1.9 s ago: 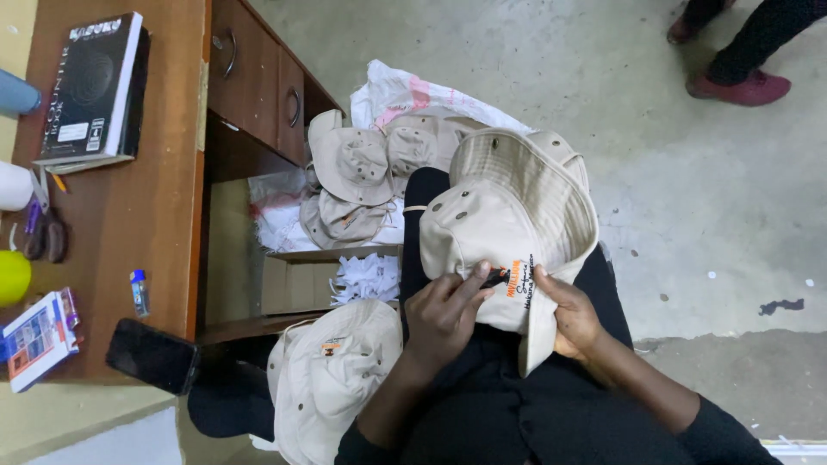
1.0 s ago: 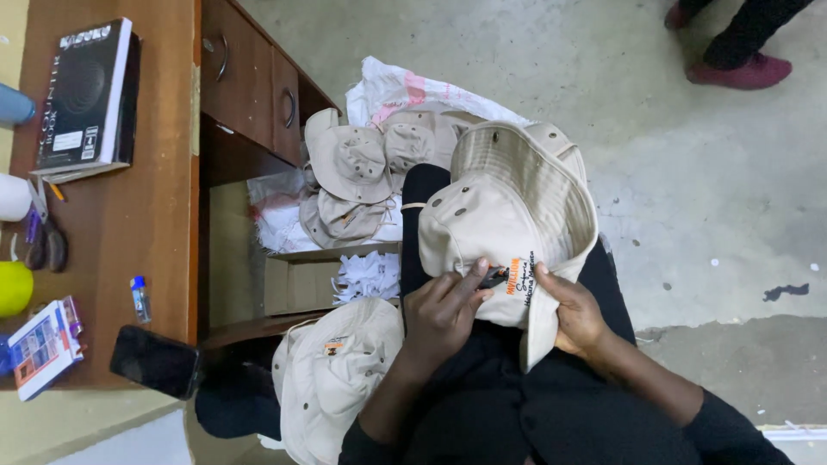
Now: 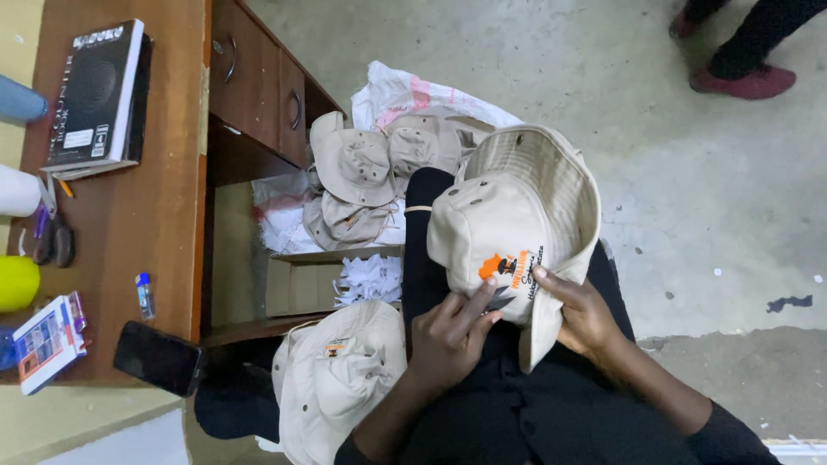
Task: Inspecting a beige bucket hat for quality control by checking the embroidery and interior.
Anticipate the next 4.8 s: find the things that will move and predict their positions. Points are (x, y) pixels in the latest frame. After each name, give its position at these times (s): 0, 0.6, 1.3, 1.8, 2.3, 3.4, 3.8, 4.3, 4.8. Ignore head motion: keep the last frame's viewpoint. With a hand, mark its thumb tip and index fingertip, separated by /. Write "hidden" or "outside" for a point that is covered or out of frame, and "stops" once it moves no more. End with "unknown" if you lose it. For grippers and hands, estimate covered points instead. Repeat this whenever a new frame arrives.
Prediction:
small thread snips with dark blades: (496, 300) (495, 293) (494, 288) (495, 289) (479, 309) (476, 294) (476, 290) (482, 296) (488, 289)
left hand: (494, 309)/(490, 279) (493, 305)/(488, 275) (489, 300)/(493, 279) (485, 299)/(493, 278) (488, 321)/(480, 280) (472, 302)/(480, 279) (472, 298)/(478, 273) (474, 303)/(474, 280) (480, 296)/(482, 275)
right hand: (532, 272)/(508, 253) (519, 284)/(506, 255) (510, 282)/(506, 256) (520, 291)/(515, 250) (510, 299)/(507, 253) (500, 295)/(504, 256) (500, 299)/(504, 260) (513, 290)/(501, 261) (515, 291)/(504, 259)

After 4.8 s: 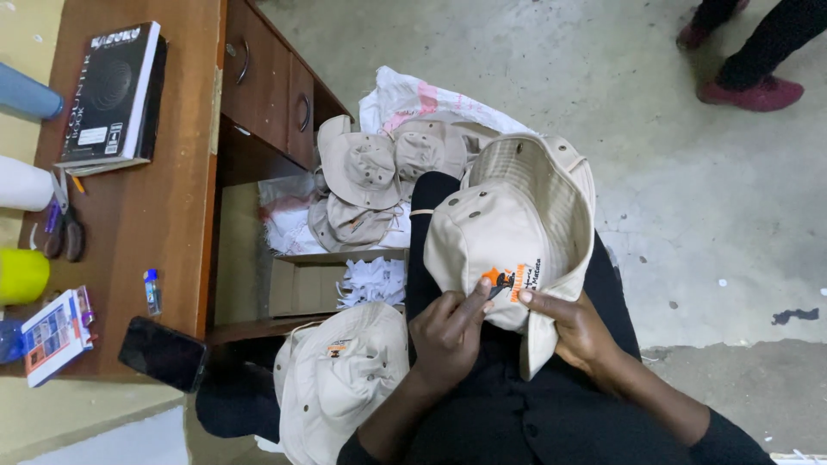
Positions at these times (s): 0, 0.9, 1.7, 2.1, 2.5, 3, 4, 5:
left hand: (483, 302)/(485, 281) (490, 304)/(485, 274) (489, 300)/(489, 276) (487, 295)/(488, 273) (488, 298)/(486, 270) (499, 315)/(498, 287) (503, 310)/(501, 281) (475, 425)/(534, 382)
right hand: (518, 297)/(508, 266) (516, 299)/(508, 267) (506, 297)/(508, 269) (509, 299)/(507, 273) (524, 291)/(510, 267) (551, 287)/(515, 277) (551, 284)/(520, 283) (538, 269)/(494, 268)

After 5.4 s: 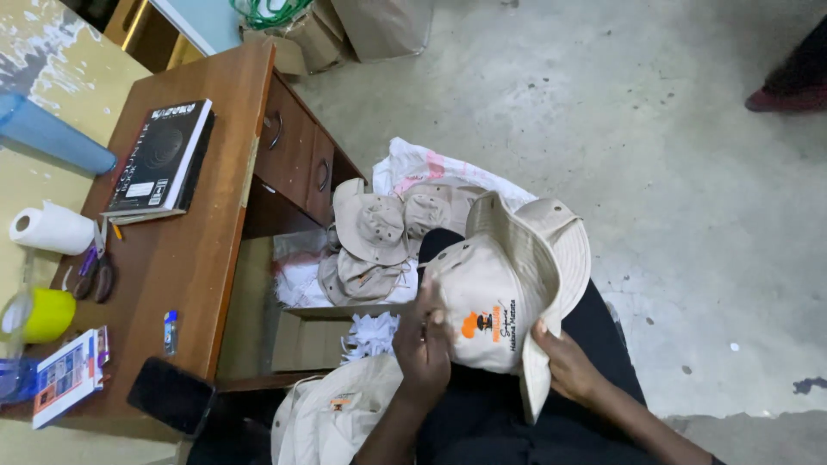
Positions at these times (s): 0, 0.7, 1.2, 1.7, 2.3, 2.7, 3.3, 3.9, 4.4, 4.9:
small thread snips with dark blades: hidden (488, 316) (487, 316) (490, 321) (483, 319) (489, 314) (496, 365) (502, 337) (501, 333) (504, 377)
left hand: (438, 314)/(439, 281) (480, 329)/(493, 300) (478, 328)/(493, 301) (482, 329)/(498, 309) (472, 326)/(492, 307) (476, 323)/(492, 303) (505, 372)/(496, 330) (493, 348)/(496, 317) (497, 342)/(494, 317) (514, 376)/(494, 313)
right hand: (537, 322)/(512, 320) (537, 312)/(511, 301) (535, 318)/(508, 308) (532, 316)/(510, 309) (524, 322)/(503, 323) (532, 318)/(507, 322) (535, 309)/(503, 304) (542, 305)/(514, 297) (545, 313)/(520, 299) (551, 310)/(515, 304)

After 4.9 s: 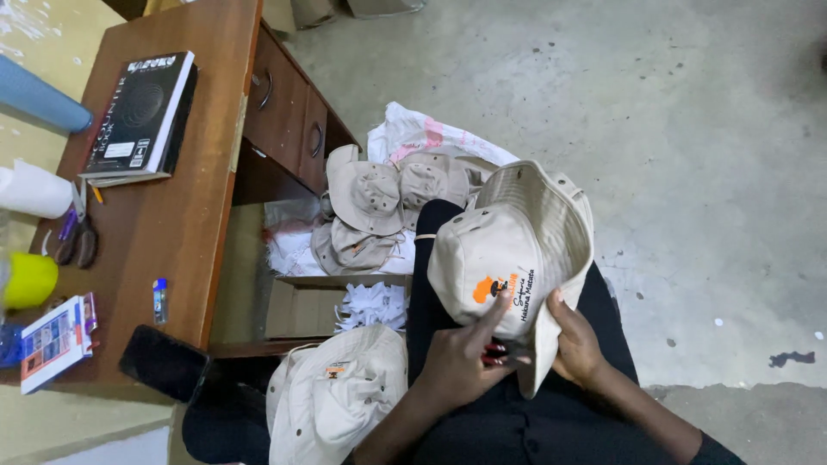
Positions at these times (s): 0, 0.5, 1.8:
left hand: (515, 356)/(499, 292) (477, 341)/(490, 297) (445, 312)/(460, 285)
right hand: (554, 291)/(516, 283) (543, 296)/(516, 283) (544, 320)/(536, 288)

